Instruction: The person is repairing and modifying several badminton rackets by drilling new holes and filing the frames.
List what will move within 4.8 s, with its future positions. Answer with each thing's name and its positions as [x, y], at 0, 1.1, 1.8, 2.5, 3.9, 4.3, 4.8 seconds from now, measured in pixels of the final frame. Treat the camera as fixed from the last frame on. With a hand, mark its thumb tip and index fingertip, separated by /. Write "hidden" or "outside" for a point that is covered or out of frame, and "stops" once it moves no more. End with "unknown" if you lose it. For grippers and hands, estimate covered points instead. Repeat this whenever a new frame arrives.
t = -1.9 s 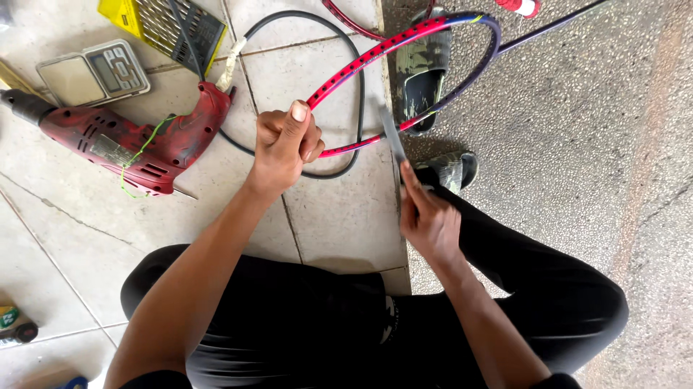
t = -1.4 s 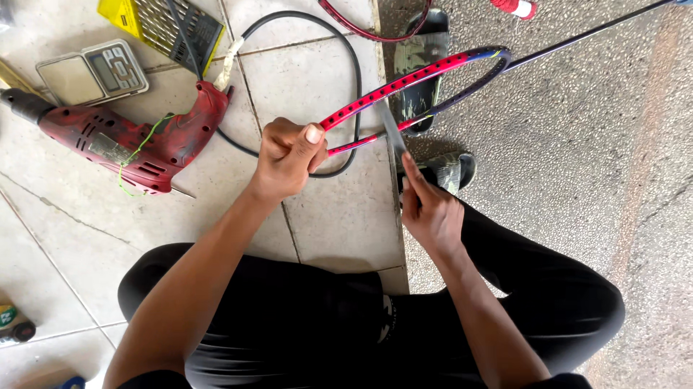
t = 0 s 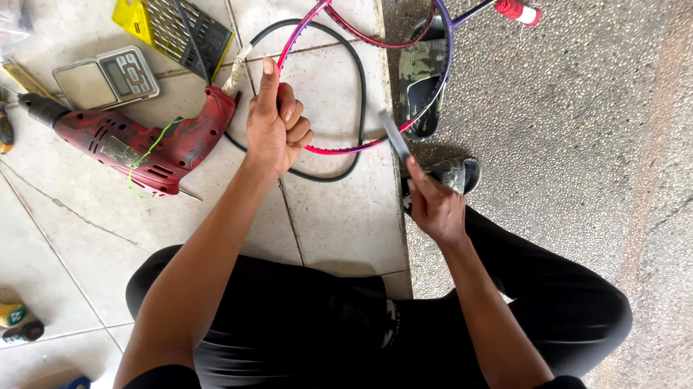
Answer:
pink and purple badminton racket with blue grip: [450, 27] [481, 49] [510, 102] [502, 148] [494, 161] [493, 164] [504, 151]
flat metal file with blue handle: [397, 140] [391, 138] [397, 147] [393, 160] [393, 158] [398, 145] [394, 157]
left hand: [265, 61]/[278, 116] [296, 91]/[307, 142] [360, 194]/[331, 213] [388, 257]/[344, 243] [392, 272]/[348, 258] stops
right hand: [414, 182]/[411, 161] [408, 187]/[401, 159] [406, 195]/[399, 171] [408, 202]/[400, 175] [409, 204]/[405, 177] [414, 193]/[412, 168] [412, 203]/[403, 176]

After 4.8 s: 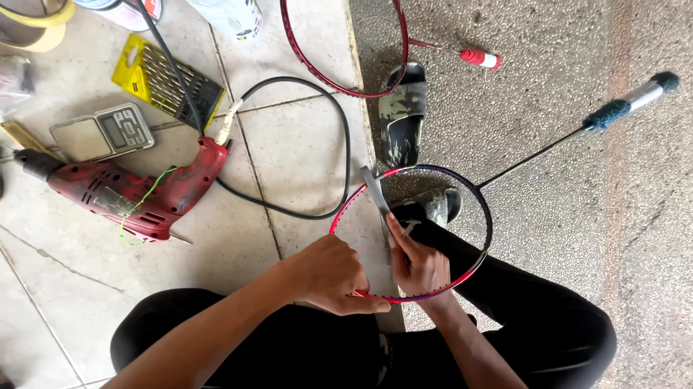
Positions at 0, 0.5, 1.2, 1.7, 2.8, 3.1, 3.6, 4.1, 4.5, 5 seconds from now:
pink and purple badminton racket with blue grip: [476, 189] [481, 156] [442, 97] [424, 86] [481, 190] [512, 340] [506, 359] outside [457, 289] [442, 267]
flat metal file with blue handle: [378, 196] [384, 185] [375, 195] [381, 183] [692, 248] [456, 148] [567, 161] [677, 244] [614, 201] [622, 232]
left hand: [384, 306]/[336, 298] [371, 273]/[320, 275] [276, 125]/[283, 181] [257, 117]/[273, 166] [365, 309]/[324, 297] outside [351, 300]/[352, 277] outside [372, 374]/[280, 385] outside
right hand: [397, 238]/[387, 213] [398, 232]/[391, 205] [392, 235]/[383, 210] [395, 227]/[390, 203] [589, 254]/[578, 256] [438, 206]/[458, 211] [477, 229]/[499, 258] [509, 334]/[555, 354] [462, 297]/[502, 309] [435, 314]/[478, 319]

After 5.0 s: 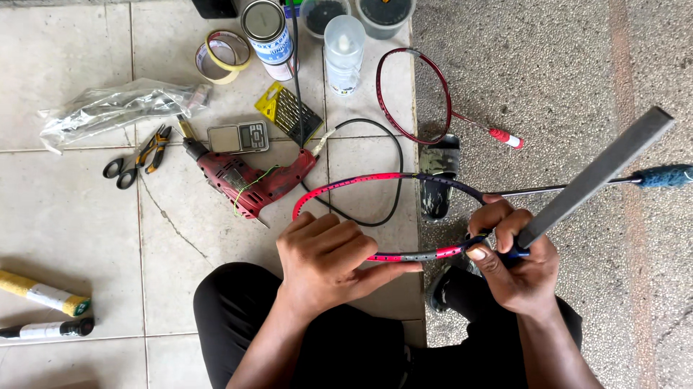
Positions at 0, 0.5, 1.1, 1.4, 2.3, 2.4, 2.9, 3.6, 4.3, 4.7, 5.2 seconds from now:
pink and purple badminton racket with blue grip: [482, 197] [480, 209] [485, 208] [488, 204] [487, 212] [487, 213] [465, 227] [490, 206] [493, 210] [490, 216] [474, 231]
flat metal file with blue handle: [585, 184] [595, 185] [607, 186] [605, 223] [573, 229] [575, 218] [573, 209] [599, 186] [606, 230] [612, 223] [602, 208]
left hand: [423, 264]/[361, 263] [418, 261]/[422, 238] [379, 259]/[390, 258] [369, 245]/[377, 252] [420, 238]/[381, 286] [419, 234]/[385, 279] [447, 251]/[428, 244] [419, 236]/[401, 228] [421, 259]/[358, 260] [431, 270]/[355, 265] [432, 271]/[357, 265]
right hand: [473, 248]/[502, 249] [476, 243]/[504, 248] [483, 236]/[512, 246] [477, 248]/[510, 258] [455, 254]/[487, 267] [458, 250]/[489, 262] [460, 244]/[485, 259] [477, 228]/[516, 238] [489, 254]/[524, 257] [488, 257]/[522, 258] [485, 258]/[516, 260]

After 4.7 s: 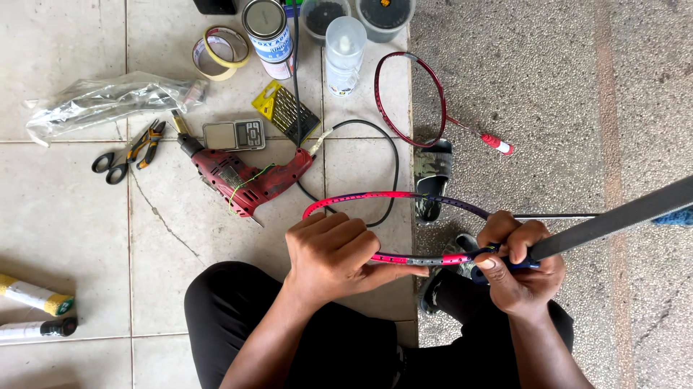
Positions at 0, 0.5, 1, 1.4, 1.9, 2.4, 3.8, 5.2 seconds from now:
pink and purple badminton racket with blue grip: [486, 216] [471, 231] [465, 248] [464, 270] [470, 276] [463, 277] [443, 215] [414, 167]
flat metal file with blue handle: [602, 225] [593, 211] [583, 182] [548, 174] [522, 168] [515, 165] [528, 169] [336, 226]
left hand: [428, 269]/[354, 263] [430, 270]/[356, 263] [391, 236]/[402, 225] [367, 226]/[404, 211] [385, 209]/[389, 197] [401, 211]/[374, 205] [401, 239]/[353, 231] [311, 162]/[310, 156]
right hand: [483, 257]/[515, 259] [481, 258]/[510, 260] [478, 236]/[501, 248] [469, 229]/[492, 242] [467, 211]/[483, 229] [459, 212]/[476, 230] [450, 228]/[472, 239] [358, 235]/[347, 222]

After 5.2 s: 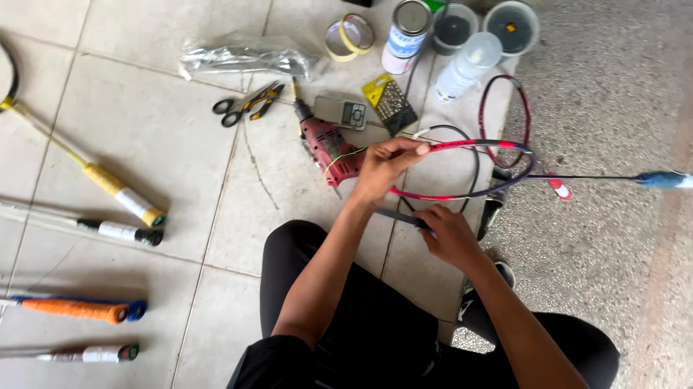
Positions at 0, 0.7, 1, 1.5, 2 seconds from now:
pink and purple badminton racket with blue grip: [528, 175] [563, 199] [564, 204] [582, 205] [633, 255]
left hand: [429, 149]/[428, 144] [429, 158]/[423, 183] [409, 150]/[420, 155] [375, 137]/[400, 162] [427, 198]/[447, 216]
right hand: [423, 230]/[415, 216] [579, 193]/[541, 184] [575, 191]/[556, 199] [602, 195]/[580, 199] [657, 244]/[639, 250]

